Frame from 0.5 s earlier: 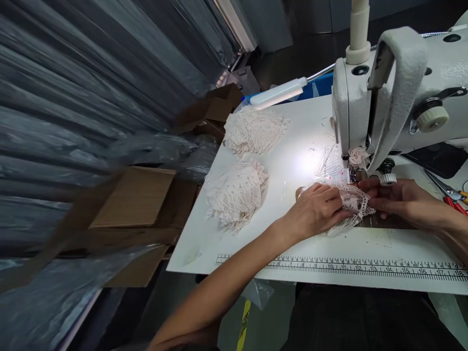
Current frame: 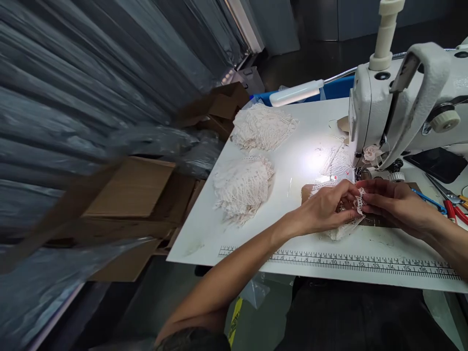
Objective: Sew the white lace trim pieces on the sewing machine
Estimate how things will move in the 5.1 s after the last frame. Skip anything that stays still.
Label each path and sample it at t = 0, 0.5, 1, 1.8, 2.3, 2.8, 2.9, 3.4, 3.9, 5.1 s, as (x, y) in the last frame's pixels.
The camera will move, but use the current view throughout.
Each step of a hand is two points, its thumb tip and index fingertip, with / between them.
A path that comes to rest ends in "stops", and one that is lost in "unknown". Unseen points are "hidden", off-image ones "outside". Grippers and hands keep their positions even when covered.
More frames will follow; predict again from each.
left hand: (361, 212)/(360, 198) (357, 214)/(362, 212) (359, 216)/(358, 218) (355, 215)/(348, 220) (353, 211)/(345, 212) (345, 209)/(354, 198) (345, 207)/(354, 195) (354, 211)/(345, 193) (347, 200)/(351, 196) (353, 201)/(351, 208)
right hand: (358, 193)/(354, 187) (366, 198)/(364, 198) (361, 211)/(365, 219) (373, 221)/(370, 215) (358, 203)/(364, 211) (366, 224)/(366, 221) (353, 223)/(360, 205) (346, 211)/(350, 211) (348, 218)/(354, 216) (352, 204)/(355, 211)

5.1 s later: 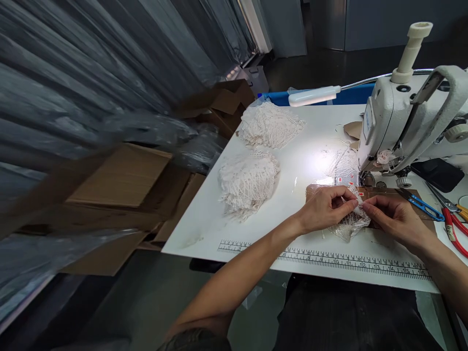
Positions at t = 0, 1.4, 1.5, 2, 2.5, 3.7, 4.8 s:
white lace piece: (351, 214) (335, 201) (324, 199) (312, 182) (314, 181) (313, 194) (312, 186)
left hand: (360, 203)/(356, 209) (332, 175)/(338, 176) (322, 168)/(327, 167) (314, 155)/(310, 150) (314, 160)/(309, 148) (315, 173)/(319, 159) (312, 159)/(308, 149)
right hand: (360, 204)/(359, 212) (347, 190)/(341, 181) (330, 174)/(331, 166) (317, 152)/(325, 161) (321, 157)/(327, 151) (318, 167)/(319, 173) (318, 169)/(321, 171)

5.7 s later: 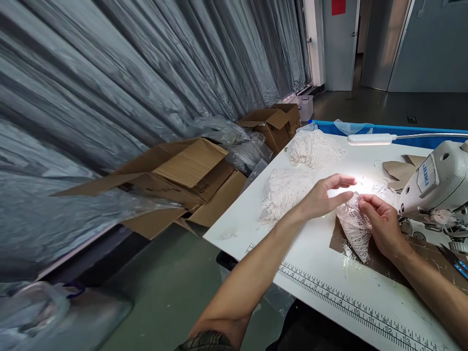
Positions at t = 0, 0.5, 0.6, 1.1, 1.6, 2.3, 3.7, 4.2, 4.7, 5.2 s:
white lace piece: (355, 224) (356, 227) (356, 228) (356, 227) (377, 259) (368, 241) (382, 244) stops
left hand: (354, 193)/(357, 183) (356, 199)/(358, 189) (358, 203)/(359, 190) (358, 204)/(358, 191) (376, 233)/(372, 228) (386, 229)/(371, 223) (394, 266)/(390, 243) (387, 256)/(385, 253) (390, 259)/(375, 251) (391, 259)/(381, 242)
right hand: (356, 200)/(353, 199) (359, 197)/(358, 201) (359, 196)/(358, 203) (363, 193)/(358, 203) (402, 252)/(393, 259) (405, 269)/(393, 254) (401, 247)/(385, 232) (414, 260)/(395, 250) (407, 270)/(386, 262) (410, 263)/(390, 252)

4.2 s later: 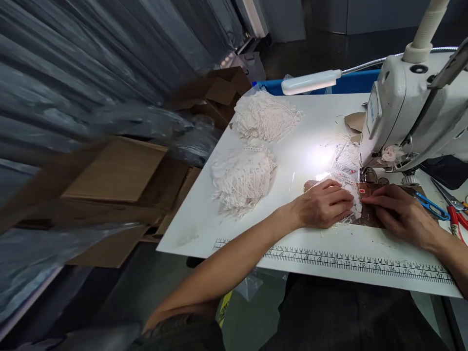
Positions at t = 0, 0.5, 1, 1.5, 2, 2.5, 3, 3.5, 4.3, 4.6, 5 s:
left hand: (353, 210)/(352, 207) (355, 212)/(343, 208) (356, 211)/(347, 199) (350, 201)/(344, 201) (349, 203)/(345, 202) (349, 208)/(348, 202) (351, 202)/(346, 194) (350, 201)/(347, 187) (347, 193)/(344, 184) (354, 211)/(351, 194) (352, 208)/(350, 193)
right hand: (377, 206)/(360, 202) (371, 216)/(353, 214) (373, 210)/(356, 205) (368, 201)/(354, 190) (372, 203)/(354, 196) (373, 203)/(355, 198) (371, 213)/(351, 207) stops

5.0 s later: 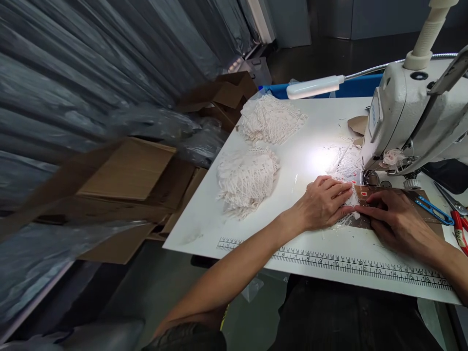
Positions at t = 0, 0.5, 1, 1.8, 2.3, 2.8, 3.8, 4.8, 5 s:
white lace piece: (345, 206) (349, 192) stops
left hand: (354, 210)/(352, 195) (360, 192)/(362, 184) (358, 191)/(362, 183) (358, 193)/(363, 185) (359, 192)/(362, 184) (359, 192)/(360, 184) (358, 192)/(362, 183) (358, 192)/(353, 194) (357, 192)/(355, 192)
right hand: (371, 215)/(354, 209) (374, 208)/(358, 197) stops

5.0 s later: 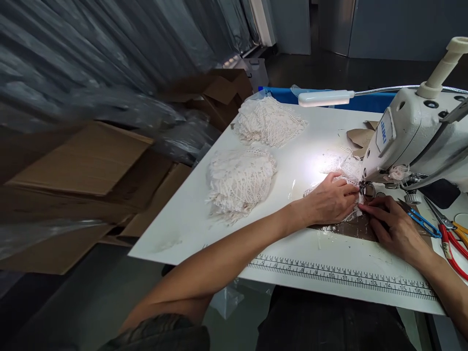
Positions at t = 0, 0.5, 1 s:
left hand: (356, 202)/(353, 202) (357, 198)/(357, 191) (358, 193)/(356, 185)
right hand: (372, 216)/(357, 206) (370, 212)/(356, 200) (380, 206)/(371, 194)

